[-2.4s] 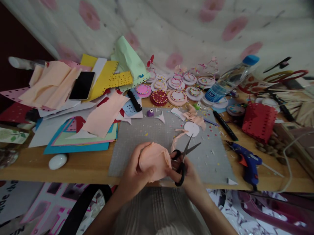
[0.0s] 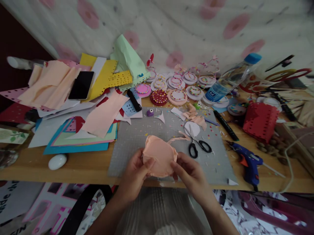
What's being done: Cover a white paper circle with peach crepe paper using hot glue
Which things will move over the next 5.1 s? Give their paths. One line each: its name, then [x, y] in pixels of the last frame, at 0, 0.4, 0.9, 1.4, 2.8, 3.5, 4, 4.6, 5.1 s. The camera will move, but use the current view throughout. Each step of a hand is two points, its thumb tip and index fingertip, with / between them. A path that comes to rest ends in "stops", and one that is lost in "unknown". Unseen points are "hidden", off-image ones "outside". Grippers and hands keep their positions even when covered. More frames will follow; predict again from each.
round piece of peach crepe paper: [159, 157] [160, 158] [161, 160] [159, 166] [253, 171] [160, 189] [157, 203] [157, 184] [162, 154]
left hand: [156, 157]/[154, 153] [155, 159]/[153, 153] [158, 163]/[153, 155] [160, 167]/[163, 159] [204, 126]/[214, 125] [155, 192]/[152, 186] [159, 218]/[157, 188] [151, 181]/[151, 163] [156, 150]/[157, 143]
right hand: [170, 161]/[170, 169] [173, 158]/[173, 166] [178, 157]/[175, 161] [173, 165]/[167, 165] [265, 176]/[254, 165] [184, 202]/[189, 190] [173, 198]/[167, 201] [168, 170]/[165, 170] unknown

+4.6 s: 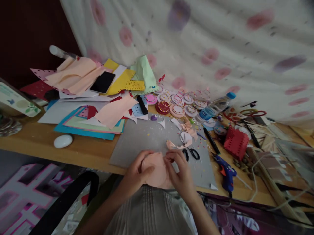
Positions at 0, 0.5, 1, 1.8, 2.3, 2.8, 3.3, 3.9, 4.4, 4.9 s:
round piece of peach crepe paper: [158, 170] [162, 150] [165, 154] stops
blue hot glue gun: [226, 172] [226, 172] [230, 167] [186, 160] [184, 157] [180, 159] [184, 155] [187, 157] [210, 159] [228, 169]
left hand: [153, 166]/[154, 154] [157, 146]/[159, 141] [159, 148]/[161, 151] [160, 147]/[160, 150] [160, 147]/[160, 150] [160, 147]/[160, 150] [161, 147]/[160, 150] [159, 146]/[161, 149] [155, 150]/[165, 147] [155, 150]/[165, 145]

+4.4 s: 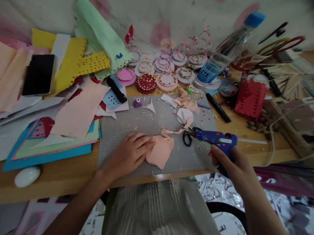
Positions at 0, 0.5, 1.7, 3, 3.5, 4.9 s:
round piece of peach crepe paper: [159, 151] [160, 151] [159, 153] [154, 143] [153, 141] [151, 142]
blue hot glue gun: [219, 142] [241, 141] [238, 143] stops
white paper circle: [184, 116] [184, 116] [184, 116] [181, 123] [182, 119] [152, 129]
narrow strip of peach crepe paper: [176, 132] [176, 132] [184, 133] [166, 119] stops
left hand: [146, 151]/[157, 143] [146, 150]/[156, 139] [150, 157]/[156, 142] [153, 161]/[161, 151] [151, 161]/[158, 150] [159, 169]/[160, 159]
right hand: [211, 147]/[214, 154] [234, 142]/[239, 155] [186, 139]/[183, 136] [180, 123]/[186, 116] [184, 117]/[193, 117] [153, 127]/[153, 123]

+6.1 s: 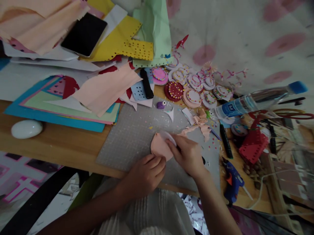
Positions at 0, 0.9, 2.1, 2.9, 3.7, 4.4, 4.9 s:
round piece of peach crepe paper: [161, 147] [163, 146] [164, 151] [166, 161] [162, 156] [161, 157] [161, 160]
black-handled scissors: [198, 159] [198, 159] [198, 159] [198, 159] [192, 157] [196, 163] [205, 177]
white paper circle: [168, 138] [169, 159] [213, 145] stops
narrow strip of peach crepe paper: [186, 131] [186, 131] [186, 131] [192, 141] [180, 139] stops
left hand: [163, 174]/[165, 168] [164, 173]/[164, 170] [163, 145]/[166, 135] [166, 157]/[160, 154] [158, 148]/[163, 142] [165, 148]/[170, 147] [163, 151]/[168, 151]
right hand: [165, 145]/[161, 140] [174, 159]/[164, 152] [178, 150]/[174, 147] [203, 150]/[209, 143] [195, 161]/[199, 154] [202, 173]/[204, 168] [204, 182]/[203, 180]

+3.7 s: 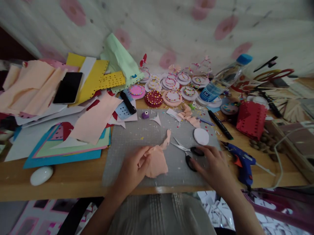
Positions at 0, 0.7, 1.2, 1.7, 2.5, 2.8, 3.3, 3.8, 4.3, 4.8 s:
round piece of peach crepe paper: [155, 162] [156, 163] [157, 166] [155, 172] [155, 174] [156, 174] [156, 175] [156, 177] [156, 182] [157, 183]
black-handled scissors: [189, 153] [197, 157] [204, 169] [183, 186] [180, 188] [179, 190] [179, 191] [180, 191] [183, 192] [182, 194]
left hand: [149, 156]/[154, 149] [158, 153]/[163, 151] [156, 157]/[161, 155] [155, 169]/[163, 161] [151, 171]/[160, 164] [152, 171]/[161, 164] [155, 176]/[164, 167] [156, 176]/[163, 169] [155, 180]/[163, 171] [156, 181]/[163, 173]
right hand: [192, 156]/[195, 147] [204, 166]/[206, 160] [202, 174]/[203, 173] [187, 183]/[183, 208] [188, 185]/[184, 210] [187, 191]/[187, 211] [187, 191]/[187, 212] [187, 190]/[188, 211] [190, 189]/[194, 212] [189, 194]/[195, 214]

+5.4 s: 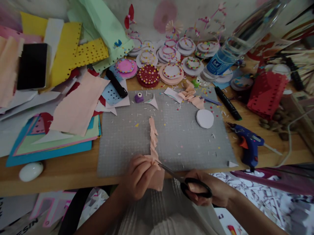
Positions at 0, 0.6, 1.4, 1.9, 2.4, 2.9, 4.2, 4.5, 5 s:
round piece of peach crepe paper: [154, 174] [151, 169] [163, 191] [165, 187] [130, 159] [143, 178] [144, 173] [136, 167] [143, 178]
black-handled scissors: [183, 181] [201, 158] [185, 152] [168, 146] [190, 160] [169, 158] [170, 141] [187, 156] [178, 164]
left hand: [152, 173]/[159, 165] [142, 154]/[146, 153] [155, 178]/[158, 180] [148, 195]/[174, 172] [154, 177]/[119, 143] unknown
right hand: [189, 185]/[196, 199] [187, 167]/[184, 163] [166, 170]/[170, 156] [154, 162]/[159, 151] [177, 172]/[174, 168] [150, 174]/[157, 165] [156, 150]/[163, 146] [182, 162]/[184, 154] [183, 166]/[181, 160]

